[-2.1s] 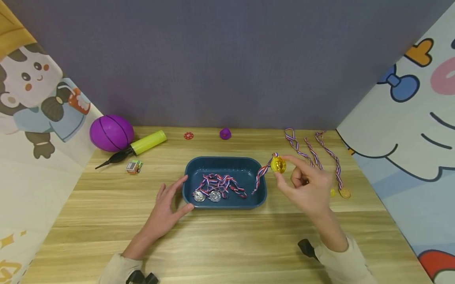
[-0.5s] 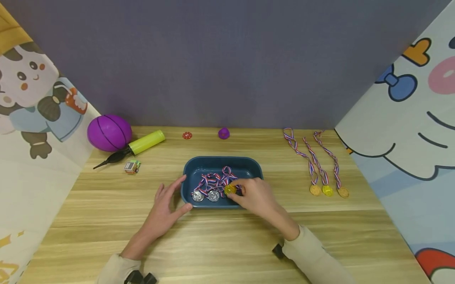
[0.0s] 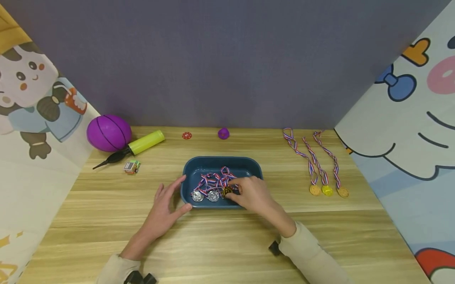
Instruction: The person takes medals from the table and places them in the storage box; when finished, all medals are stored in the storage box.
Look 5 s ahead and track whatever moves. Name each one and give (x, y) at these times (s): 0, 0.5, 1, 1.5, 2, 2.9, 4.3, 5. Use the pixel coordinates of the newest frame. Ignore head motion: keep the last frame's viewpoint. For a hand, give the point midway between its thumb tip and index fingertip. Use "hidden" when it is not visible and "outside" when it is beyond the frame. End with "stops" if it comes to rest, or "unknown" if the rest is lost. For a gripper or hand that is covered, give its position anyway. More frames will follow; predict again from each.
bronze medal with striped ribbon: (314, 190) (314, 190) (314, 190) (314, 190) (314, 190) (314, 190) (304, 192) (302, 192)
right hand: (228, 191) (238, 188) (255, 186) (274, 185) (292, 188) (320, 186) (308, 194) (307, 194)

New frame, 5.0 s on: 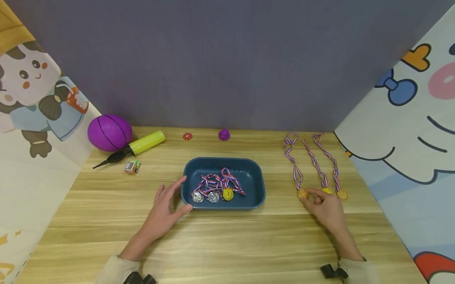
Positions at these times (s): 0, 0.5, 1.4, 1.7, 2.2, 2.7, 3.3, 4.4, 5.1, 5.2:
bronze medal with striped ribbon: (302, 194) (307, 188) (317, 180) (310, 177) (293, 182) (297, 175) (297, 163) (295, 138) (264, 141) (260, 144)
right hand: (307, 196) (311, 192) (320, 181) (311, 177) (297, 183) (301, 175) (302, 165) (299, 137) (268, 142) (264, 145)

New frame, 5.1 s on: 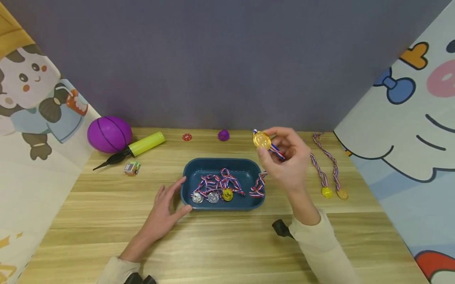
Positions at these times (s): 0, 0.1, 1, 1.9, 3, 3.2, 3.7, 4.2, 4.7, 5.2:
bronze medal with striped ribbon: (262, 141) (258, 144) (236, 172) (243, 189) (238, 198) stops
right hand: (266, 142) (262, 145) (238, 174) (245, 191) (243, 192) (245, 190) (266, 185) (285, 188) (301, 189) (321, 189)

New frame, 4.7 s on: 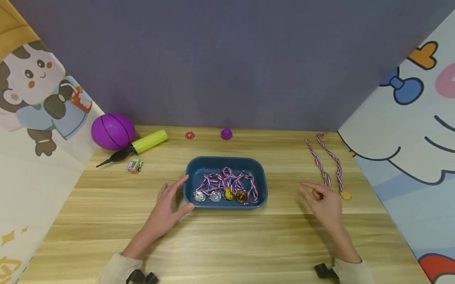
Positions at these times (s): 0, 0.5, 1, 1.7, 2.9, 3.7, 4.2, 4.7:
gold medal with striped ribbon: (330, 193) (330, 193) (330, 193) (329, 192) (331, 189) (329, 175) (319, 167) (322, 160)
right hand: (304, 190) (324, 189) (334, 193) (334, 195) (337, 190) (334, 177) (325, 171) (329, 162)

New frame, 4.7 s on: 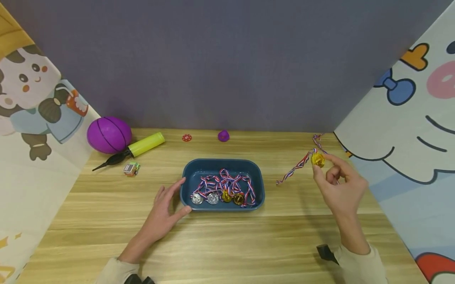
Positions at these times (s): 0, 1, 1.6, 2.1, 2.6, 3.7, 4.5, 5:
gold medal with striped ribbon: (318, 160) (304, 145) (255, 161) (247, 180) (249, 189) (251, 196) stops
right hand: (324, 162) (310, 148) (258, 164) (249, 183) (251, 191) (270, 186) (310, 186) (332, 186)

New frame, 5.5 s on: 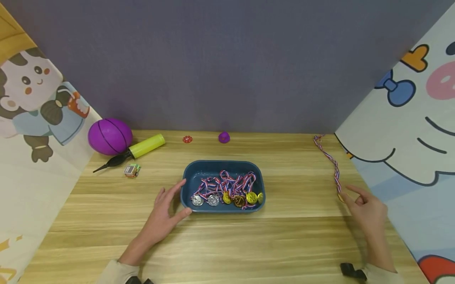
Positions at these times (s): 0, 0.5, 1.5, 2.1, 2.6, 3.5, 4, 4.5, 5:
bronze medal with striped ribbon: (342, 197) (345, 197) (340, 197) (339, 194) (345, 188) (333, 176) (327, 170) (320, 167) (311, 163)
right hand: (349, 192) (349, 199) (346, 199) (346, 197) (349, 189) (340, 177) (334, 170) (326, 167) (314, 165)

